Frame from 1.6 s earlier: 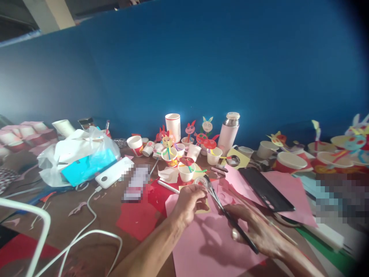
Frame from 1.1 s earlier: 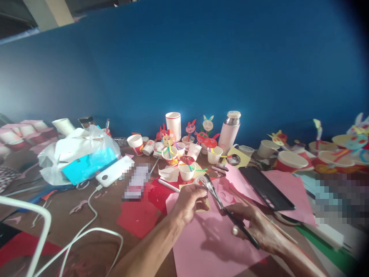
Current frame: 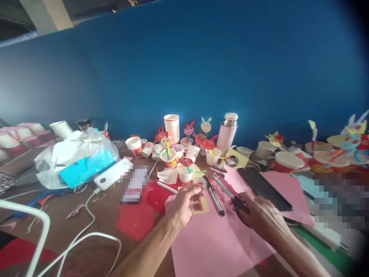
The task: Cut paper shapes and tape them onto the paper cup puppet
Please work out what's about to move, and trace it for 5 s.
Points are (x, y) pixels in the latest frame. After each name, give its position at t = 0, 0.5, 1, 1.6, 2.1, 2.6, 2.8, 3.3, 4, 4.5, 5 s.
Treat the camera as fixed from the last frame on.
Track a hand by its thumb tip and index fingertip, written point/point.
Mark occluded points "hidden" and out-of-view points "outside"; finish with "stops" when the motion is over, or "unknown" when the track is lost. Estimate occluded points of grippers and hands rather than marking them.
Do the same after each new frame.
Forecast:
black-handled scissors: (234, 198) (235, 203) (236, 206) (241, 216) stops
small piece of clear tape: (202, 185) (199, 185) (186, 177) (194, 177) (204, 180) (208, 182) (208, 182) (218, 170) (217, 171) (210, 175) (208, 184)
left hand: (201, 188)/(202, 189) (199, 187)/(200, 188) (186, 176)/(188, 178) (190, 179)/(193, 177) (197, 184)/(200, 178) (199, 186)/(204, 181) (201, 189)/(206, 184) (191, 184)/(195, 185) (194, 202)/(196, 207) (196, 202)/(201, 201) (197, 203)/(197, 206)
right hand: (241, 206)/(239, 198) (245, 210)/(238, 199) (247, 211)/(235, 204) (229, 192)/(225, 194) (211, 185)/(206, 183) (212, 185)/(207, 184) (213, 185)/(209, 185) (221, 171)/(220, 173) (219, 172)/(219, 177) (214, 179)/(214, 184) (210, 186)/(213, 190)

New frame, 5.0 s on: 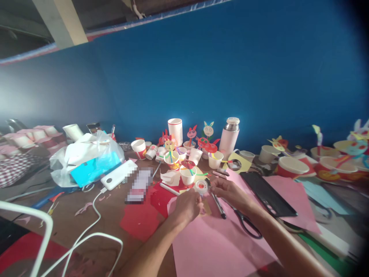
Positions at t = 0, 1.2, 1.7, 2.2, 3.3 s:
right hand: (211, 189)/(214, 193) (210, 195)/(210, 199) (211, 197)/(209, 201) stops

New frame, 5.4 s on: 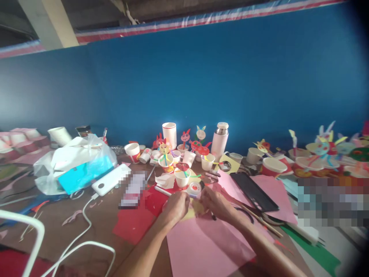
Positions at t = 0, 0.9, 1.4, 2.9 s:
right hand: (203, 195)/(202, 200) (195, 197)/(197, 203) (205, 184)/(206, 189) (216, 174)/(217, 170)

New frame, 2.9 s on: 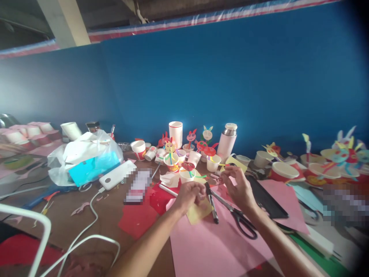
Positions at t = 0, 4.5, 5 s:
left hand: (203, 191)/(205, 191) (206, 180)/(205, 180) (206, 181)/(204, 181)
right hand: (223, 175)/(224, 171) (208, 178)/(205, 179) (210, 178)/(205, 179)

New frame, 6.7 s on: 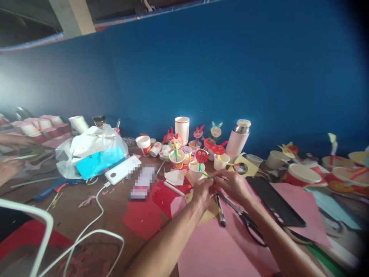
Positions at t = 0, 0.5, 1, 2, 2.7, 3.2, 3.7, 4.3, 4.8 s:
left hand: (216, 178)/(214, 180) (216, 178)/(214, 179) (214, 179)/(212, 179) (213, 178)/(212, 177) (215, 180)/(213, 180) (214, 179)/(212, 179) (214, 182)/(215, 179) (194, 174)/(198, 169) (196, 175)/(201, 172)
right hand: (218, 177)/(213, 179) (218, 177)/(213, 179) (216, 175)/(211, 177) (217, 176)/(211, 179) (215, 177)/(212, 179) (216, 174)/(212, 172) (216, 177)/(213, 179) (218, 178)/(216, 178) (237, 167)/(232, 162)

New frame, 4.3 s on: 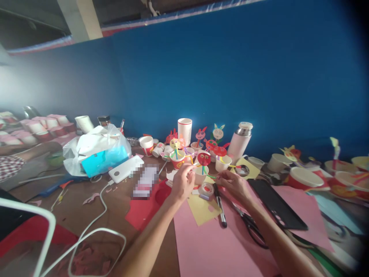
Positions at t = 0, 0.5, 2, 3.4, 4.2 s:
left hand: (196, 174)/(200, 170) (198, 175)/(203, 173) (189, 177)/(193, 176) (210, 199)/(209, 200) (208, 200)/(215, 199)
right hand: (220, 179)/(218, 179) (239, 169)/(234, 163) (220, 178)/(217, 179) (210, 198)/(211, 203) (214, 195)/(213, 202)

